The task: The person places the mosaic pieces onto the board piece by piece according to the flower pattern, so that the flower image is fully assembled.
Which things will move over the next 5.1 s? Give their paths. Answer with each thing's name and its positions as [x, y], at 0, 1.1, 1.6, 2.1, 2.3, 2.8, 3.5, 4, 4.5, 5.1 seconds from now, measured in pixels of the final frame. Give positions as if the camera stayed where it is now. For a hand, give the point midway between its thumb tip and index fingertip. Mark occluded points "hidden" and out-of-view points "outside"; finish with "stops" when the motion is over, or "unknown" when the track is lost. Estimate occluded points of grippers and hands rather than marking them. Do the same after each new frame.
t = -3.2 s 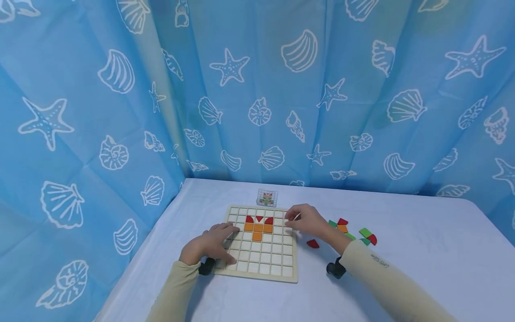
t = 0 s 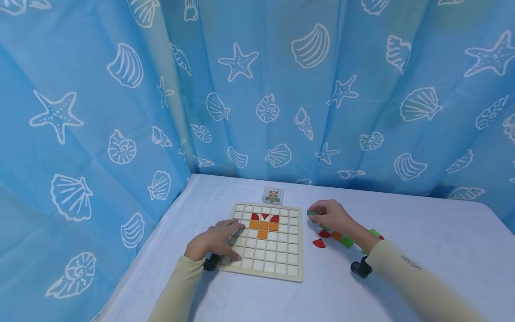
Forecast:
dark green quarter-circle tile: [311, 214] [263, 224] [257, 228] [252, 229] stops
right hand: [309, 213] [266, 220] [258, 224] [255, 227] [255, 227] [255, 230] [255, 227] [256, 229] [257, 223] [293, 208]

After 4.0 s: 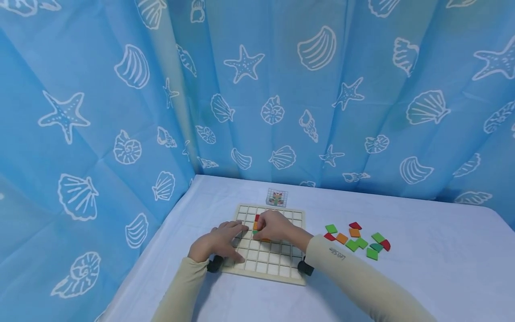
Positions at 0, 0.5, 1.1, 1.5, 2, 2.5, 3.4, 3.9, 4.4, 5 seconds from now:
dark green quarter-circle tile: [376, 247] [376, 247] [376, 247] [376, 247] [376, 247] [376, 247] [377, 246] [378, 247] [367, 238] [339, 233]
right hand: [259, 231] [260, 225] [297, 211] [322, 211] [348, 217] [361, 226] [372, 247] [374, 249] [363, 238] [337, 229]

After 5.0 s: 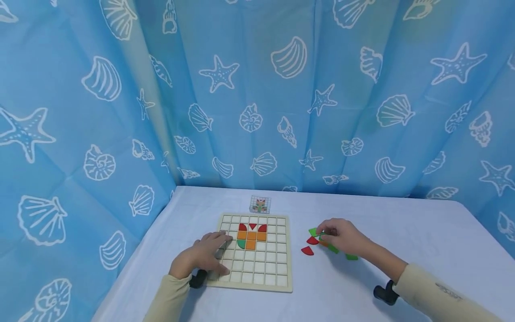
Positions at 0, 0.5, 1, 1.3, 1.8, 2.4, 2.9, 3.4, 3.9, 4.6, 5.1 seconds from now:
dark green quarter-circle tile: [320, 236] [299, 243] [285, 239] [278, 237] [265, 245] [261, 246] stops
right hand: [319, 232] [299, 237] [286, 234] [280, 233] [268, 240] [263, 242] [262, 242] [259, 243] [264, 242] stops

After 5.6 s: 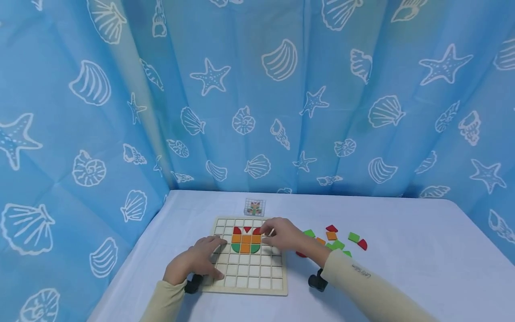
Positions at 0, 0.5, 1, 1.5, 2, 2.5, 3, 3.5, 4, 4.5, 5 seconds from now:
light green square tile: [309, 233] [309, 233] [309, 233] [309, 233] [307, 230] [305, 229] [305, 228] [305, 226] [293, 217] [267, 226] [247, 248]
right hand: [265, 234] [281, 227] [300, 224] [309, 229] [305, 229] [304, 228] [305, 228] [306, 226] [295, 214] [269, 223] [251, 242]

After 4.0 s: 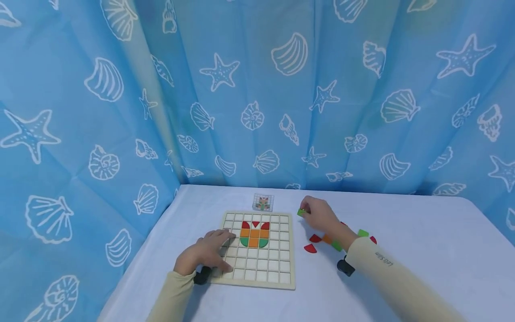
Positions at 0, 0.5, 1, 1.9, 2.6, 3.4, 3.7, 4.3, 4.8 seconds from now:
light green square tile: [302, 213] [275, 221] [255, 242] [252, 253] stops
right hand: [303, 210] [277, 218] [259, 236] [256, 249] [265, 238] [302, 225] [310, 232] [308, 244] [307, 246]

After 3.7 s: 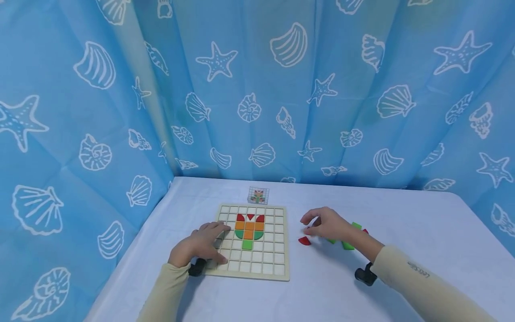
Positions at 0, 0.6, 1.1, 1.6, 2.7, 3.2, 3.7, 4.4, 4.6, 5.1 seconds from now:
red quarter-circle tile: [304, 241] [303, 239] [303, 240] [304, 238] [281, 222] [268, 221] [258, 224] [245, 229] [243, 236] [237, 242]
right hand: [304, 225] [302, 237] [301, 239] [302, 238] [280, 217] [268, 218] [259, 222] [246, 228] [245, 230] [240, 235]

